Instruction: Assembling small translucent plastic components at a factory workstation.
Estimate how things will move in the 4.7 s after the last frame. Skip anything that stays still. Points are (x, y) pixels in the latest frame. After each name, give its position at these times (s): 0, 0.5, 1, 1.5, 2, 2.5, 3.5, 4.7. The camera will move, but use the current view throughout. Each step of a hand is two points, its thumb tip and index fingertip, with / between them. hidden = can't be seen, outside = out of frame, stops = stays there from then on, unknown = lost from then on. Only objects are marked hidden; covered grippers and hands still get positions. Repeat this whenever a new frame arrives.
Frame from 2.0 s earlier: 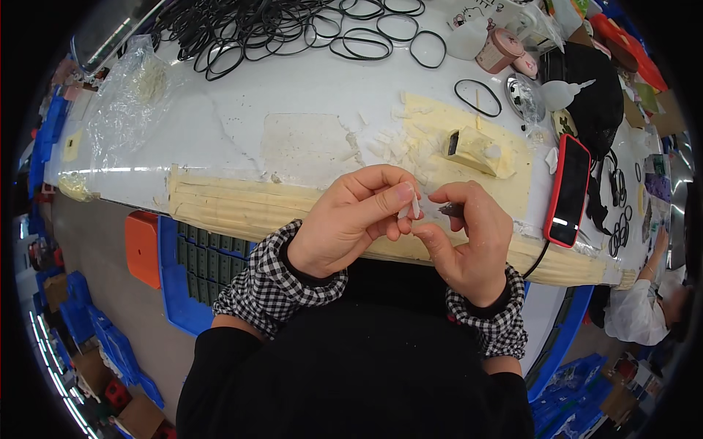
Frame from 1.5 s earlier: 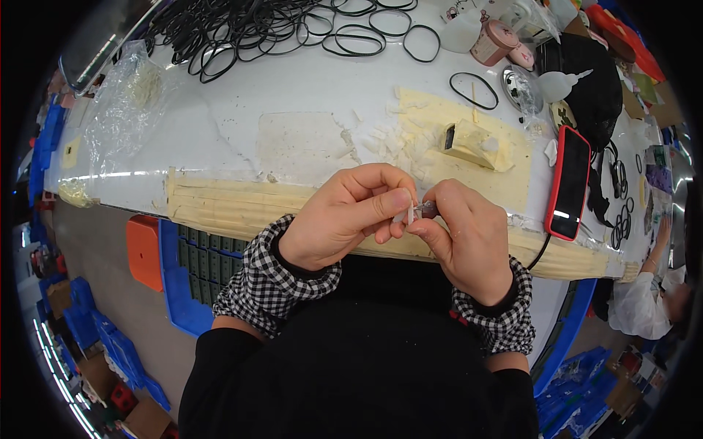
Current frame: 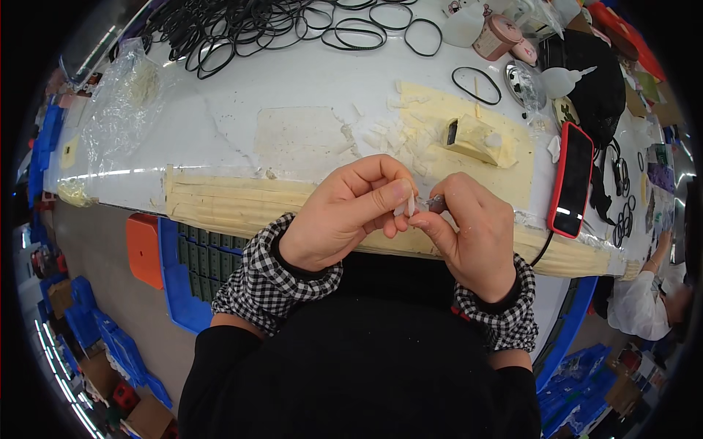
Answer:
small metal craft knife: (436, 204) (415, 226) (484, 218) (471, 205) (454, 208) (434, 201) (430, 203) (412, 233)
small translucent plastic piece: (411, 204) (408, 167) (391, 189) hidden hidden hidden hidden hidden
small translucent plastic piece: (400, 209) (403, 180) (439, 184) (426, 189) (415, 195) (415, 203) (411, 204) (374, 171)
left hand: (397, 178)/(406, 191) (388, 148)/(409, 168) (389, 156)/(411, 158) (409, 181)/(424, 179) (401, 170)/(412, 184) (405, 177)/(412, 190) (401, 175)/(407, 191) (366, 149)/(376, 158)
right hand: (408, 221)/(438, 205) (411, 208)/(413, 185) (452, 187)/(459, 177) (433, 197)/(438, 193) (415, 215)/(433, 198) (406, 215)/(437, 203) (405, 218)/(436, 206) (400, 250)/(416, 230)

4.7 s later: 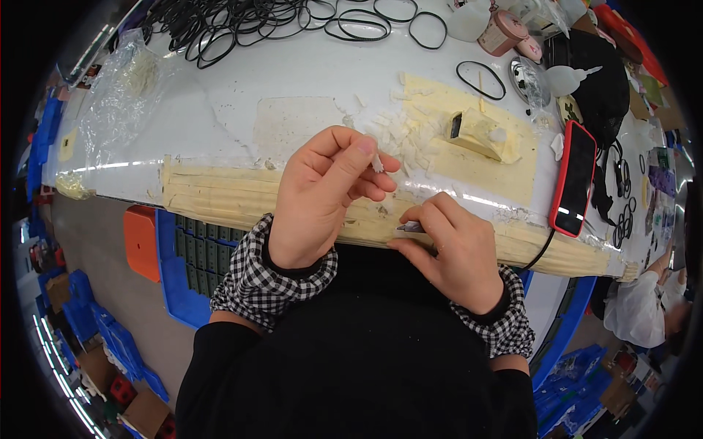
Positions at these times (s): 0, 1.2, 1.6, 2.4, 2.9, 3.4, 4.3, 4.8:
small metal craft knife: (413, 227) (403, 198) (401, 192) (459, 216) (435, 238) (430, 199) (424, 200) (420, 203)
small translucent plastic piece: (377, 162) (323, 171) hidden hidden hidden hidden hidden hidden
small translucent plastic piece: hidden hidden hidden (410, 172) (413, 176) (410, 201) (403, 207) (401, 205)
left hand: (369, 139)/(378, 149) (316, 145)/(333, 132) (343, 154)/(356, 143) (388, 162)/(404, 161) (390, 164)/(404, 171) (396, 176)/(404, 195) (395, 181)/(398, 200) (396, 180)/(393, 199)
right hand: (400, 244)/(417, 224) (397, 203)/(407, 194) (402, 200)/(406, 189) (425, 185)/(426, 171) (428, 193)/(432, 184) (399, 219)/(430, 199) (395, 220)/(430, 205) (394, 222)/(429, 206)

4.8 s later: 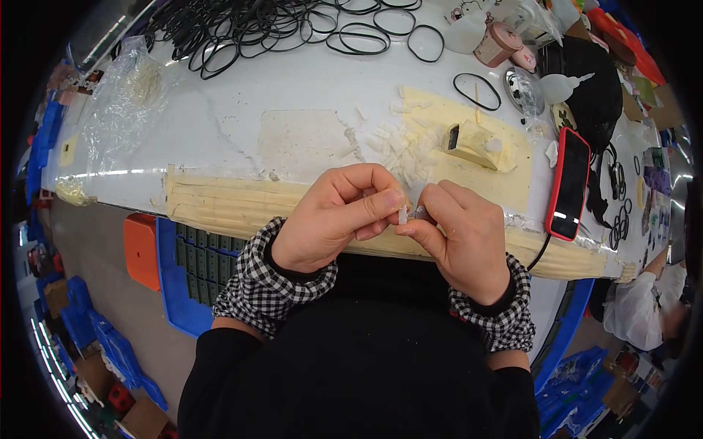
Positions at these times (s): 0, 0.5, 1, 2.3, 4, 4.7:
small metal craft knife: (420, 213) (420, 215) (425, 214) (604, 214) (592, 234) hidden
small translucent plastic piece: (402, 215) (401, 218) (402, 216) (383, 198) (396, 210) (387, 196)
left hand: (397, 191)/(395, 209) (398, 194)/(393, 211) (394, 187)/(389, 209) (372, 175)/(374, 195) (391, 187)/(383, 201) (382, 172)/(374, 189)
right hand: (395, 231)/(428, 215) (394, 233)/(427, 216) (398, 235)/(429, 214) (585, 189)/(606, 193) (594, 213)/(585, 216) (598, 212)/(587, 216)

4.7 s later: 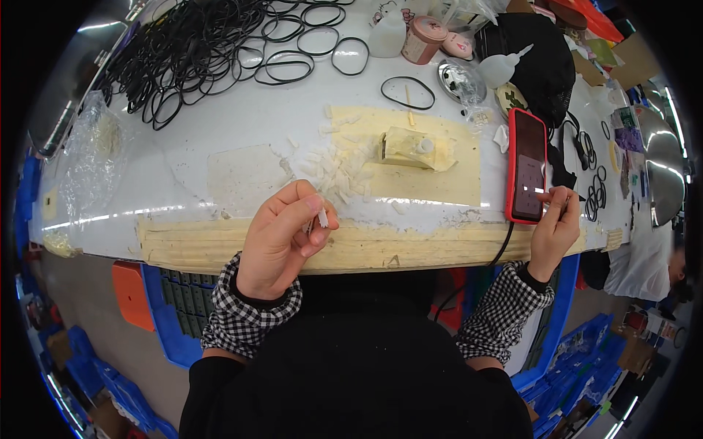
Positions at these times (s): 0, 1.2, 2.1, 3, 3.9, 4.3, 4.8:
small metal craft knife: hidden (566, 204) (567, 207) (565, 210) (492, 228) (363, 212) (391, 217)
small translucent plastic piece: (323, 217) (317, 217) (315, 221) (316, 212) (306, 204) (285, 215) hidden
left hand: (315, 196)/(310, 213) (310, 195)/(307, 211) (311, 196)/(305, 217) (302, 191)/(322, 198) (288, 184)/(306, 189) (274, 186)/(295, 183) (311, 200)/(336, 190)
right hand: (563, 189)/(553, 195) (566, 180)/(553, 187) (567, 185)/(554, 196) (566, 186)/(552, 195) (467, 205)/(474, 212) (359, 210)/(361, 200) (360, 211)/(364, 208)

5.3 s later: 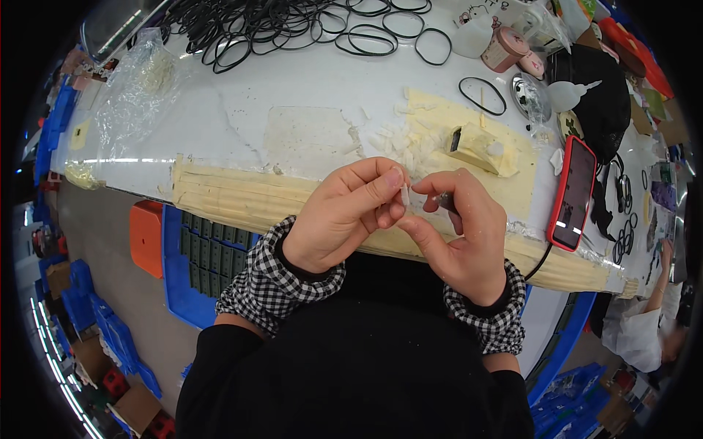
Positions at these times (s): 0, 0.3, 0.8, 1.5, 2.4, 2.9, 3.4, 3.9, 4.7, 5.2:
small metal craft knife: (444, 201) (428, 200) (426, 207) (423, 209) (465, 194) (509, 233) (579, 257) (588, 249) stops
small translucent plastic piece: (405, 195) (409, 202) (407, 207) (403, 212) (392, 196) (370, 175) (383, 186) (396, 197) stops
left hand: (391, 169)/(403, 186) (403, 170)/(410, 196) (399, 180)/(403, 203) (398, 185)/(401, 206) (386, 169)/(388, 190) (362, 153)/(376, 161) unknown
right hand: (402, 214)/(426, 197) (399, 219)/(435, 203) (402, 221)/(435, 208) (397, 224)/(434, 209) (432, 201)/(464, 200) (503, 199)/(506, 196) (585, 234)/(578, 235) (594, 224)/(586, 225) (592, 220)/(581, 223) (594, 225)/(582, 229)

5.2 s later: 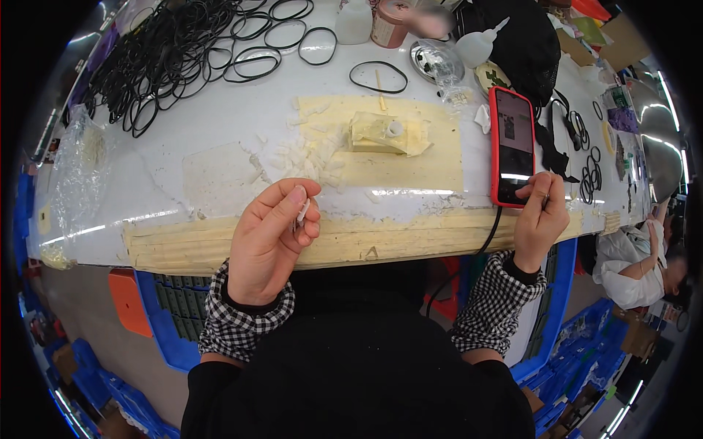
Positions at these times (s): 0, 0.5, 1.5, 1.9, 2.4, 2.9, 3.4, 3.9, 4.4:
small metal craft knife: (545, 202) (557, 180) (557, 176) (551, 174) (539, 180) (541, 184) (540, 190) (548, 188) (537, 187)
right hand: (544, 174)/(533, 181) (557, 153)/(545, 160) (556, 147)/(544, 159) (550, 145)/(537, 159) (537, 150)/(530, 165) (539, 153)/(528, 169) (536, 160)/(528, 172) (547, 159)/(536, 172) (530, 156)/(525, 167)

